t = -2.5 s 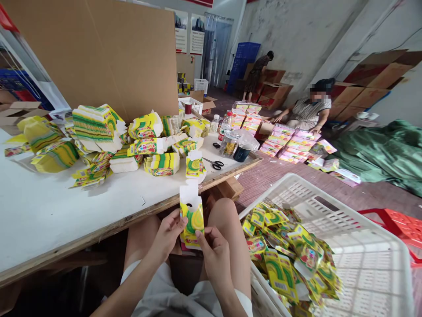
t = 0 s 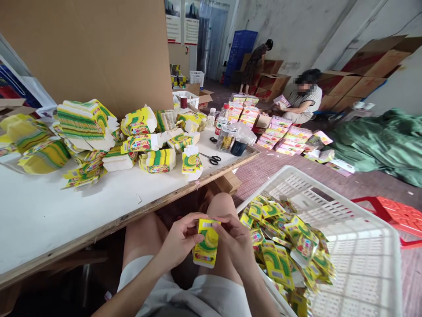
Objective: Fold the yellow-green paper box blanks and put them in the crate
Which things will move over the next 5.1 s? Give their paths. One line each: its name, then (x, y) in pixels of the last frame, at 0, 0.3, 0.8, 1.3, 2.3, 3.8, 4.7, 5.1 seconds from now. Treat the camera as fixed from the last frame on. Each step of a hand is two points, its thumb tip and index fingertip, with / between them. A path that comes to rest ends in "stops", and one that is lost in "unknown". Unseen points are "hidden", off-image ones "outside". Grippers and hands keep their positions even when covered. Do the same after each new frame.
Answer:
yellow-green paper box blank: (191, 160) (191, 159) (211, 197) (192, 220) (194, 242) hidden hidden hidden
yellow-green paper box blank: hidden hidden (192, 159) (192, 159) (192, 159) (192, 159) (193, 219) (193, 219)
left hand: (208, 235)/(209, 218) (198, 180)/(188, 165) (196, 212)/(194, 218) (188, 217)/(198, 211) (192, 242)/(192, 214) (182, 163)/(179, 161) (187, 218)/(201, 210) (191, 215)/(188, 204)
right hand: (215, 222)/(213, 221) (275, 220)/(279, 215) (216, 214)/(215, 211) (199, 227)/(200, 224) (206, 221)/(203, 215) (250, 220)/(250, 219) (202, 224)/(203, 222) (198, 224)/(200, 228)

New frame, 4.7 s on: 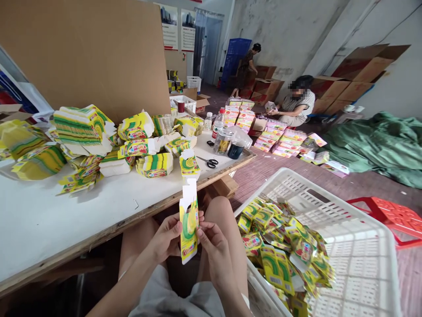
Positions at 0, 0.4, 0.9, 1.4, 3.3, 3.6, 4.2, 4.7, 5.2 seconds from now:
yellow-green paper box blank: (189, 224) (189, 224) (195, 243) (195, 242) hidden hidden hidden hidden hidden
yellow-green paper box blank: (189, 163) (189, 163) (189, 163) (189, 163) (189, 165) (207, 201) (185, 225) (184, 219) (187, 222)
left hand: (184, 223)/(198, 215) (188, 220)/(185, 209) (193, 241)/(190, 217) (195, 236)/(196, 219) (183, 172)/(183, 176) (192, 220)/(190, 225) (178, 239)/(196, 219) (184, 218)/(187, 212) (185, 225)/(177, 206)
right hand: (199, 229)/(200, 227) (195, 229)/(197, 233) (202, 226)/(196, 231) (200, 232)/(199, 217) (214, 221)/(213, 223) (212, 217)/(216, 214) (197, 230)/(198, 228) (191, 233)/(193, 238) (197, 230)/(197, 224)

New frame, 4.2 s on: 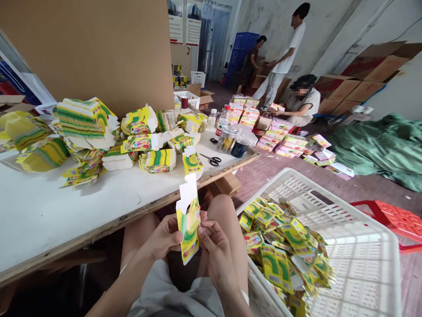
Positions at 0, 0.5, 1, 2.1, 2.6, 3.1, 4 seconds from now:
yellow-green paper box blank: (189, 222) (188, 216) (191, 219) (197, 240) (197, 240) (196, 242) (193, 236)
left hand: (181, 235)/(199, 216) (187, 215)/(190, 209) (188, 221)/(179, 203) (193, 237)/(196, 218) (194, 236)/(193, 216) (195, 238)/(194, 216) (191, 231)/(190, 212)
right hand: (201, 227)/(201, 225) (194, 229)/(196, 235) (200, 227)/(200, 220) (204, 229)/(201, 216) (205, 229)/(201, 213) (201, 229)/(198, 214) (198, 227)/(195, 208)

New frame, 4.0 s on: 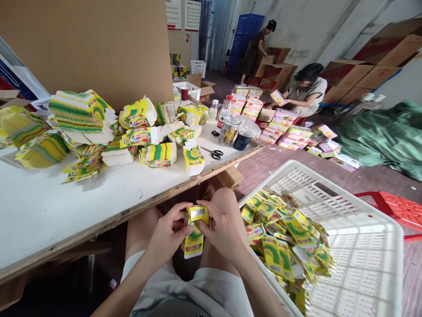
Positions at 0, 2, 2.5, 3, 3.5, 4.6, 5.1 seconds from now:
yellow-green paper box blank: (193, 154) (192, 154) (182, 154) (207, 193) (190, 205) (179, 219) (182, 217)
left hand: (194, 225)/(192, 206) (196, 168)/(200, 163) (171, 151)/(175, 151) (193, 209)/(194, 204) (197, 242)/(205, 234) (179, 214)/(185, 212) (182, 219)/(170, 201)
right hand: (201, 221)/(197, 202) (258, 212)/(255, 210) (218, 206)/(212, 207) (222, 201)/(214, 199) (209, 213)/(210, 210) (186, 227)/(181, 238) (188, 225)/(187, 224)

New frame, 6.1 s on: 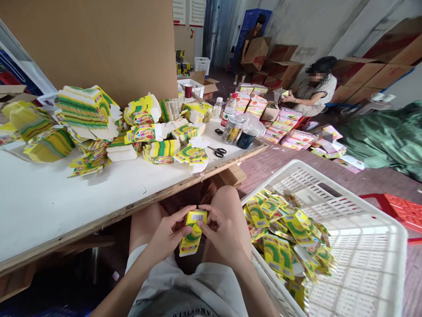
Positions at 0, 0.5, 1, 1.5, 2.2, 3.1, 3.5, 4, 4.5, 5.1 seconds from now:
yellow-green paper box blank: (193, 232) (192, 231) (197, 227) (304, 215) (296, 229) stops
yellow-green paper box blank: (191, 154) (191, 154) (191, 154) (191, 155) (212, 194) (200, 211) (200, 212) (203, 230) stops
left hand: (193, 226)/(195, 207) (193, 224)/(195, 205) (196, 215)/(197, 196) (181, 157)/(171, 149) (195, 207)/(201, 204) (201, 201)/(206, 203) (201, 215)/(190, 192) (205, 232)/(203, 217) (202, 225)/(204, 207) (202, 223)/(202, 204)
right hand: (200, 219)/(199, 207) (201, 220)/(199, 207) (208, 206)/(203, 198) (298, 218)/(297, 210) (218, 206)/(219, 204) (206, 217)/(204, 215) (207, 217)/(210, 208) (213, 219)/(206, 220) (212, 214)/(206, 205) (206, 217)/(204, 202)

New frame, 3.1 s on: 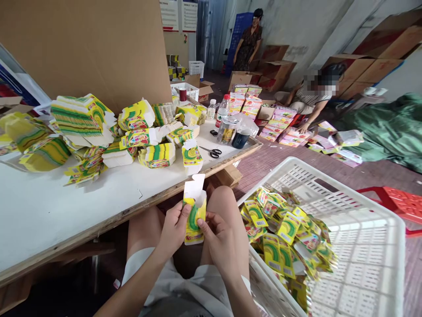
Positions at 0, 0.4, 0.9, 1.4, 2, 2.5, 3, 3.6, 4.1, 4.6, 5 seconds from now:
yellow-green paper box blank: (194, 213) (195, 214) (198, 231) (197, 230) (196, 229) (210, 227) (303, 229) stops
yellow-green paper box blank: (191, 154) (191, 154) (191, 154) (191, 154) (191, 154) (191, 154) (189, 155) (192, 210) (191, 208) (195, 229) (196, 232)
left hand: (193, 203)/(199, 205) (194, 217)/(184, 194) (197, 233)/(197, 219) (195, 226)/(198, 209) (195, 225)/(196, 205) (208, 220)/(212, 203) (183, 162)/(183, 165) (184, 213)/(201, 205) (192, 211)/(194, 207) (193, 226)/(191, 213) (194, 225)/(195, 207)
right hand: (198, 218)/(198, 216) (201, 218)/(204, 210) (206, 220)/(199, 222) (205, 215)/(200, 207) (200, 218)/(198, 203) (222, 209)/(219, 208) (243, 209)/(240, 207) (201, 216)/(202, 212) (198, 216)/(198, 221) (205, 215)/(200, 214) (212, 213)/(202, 211)

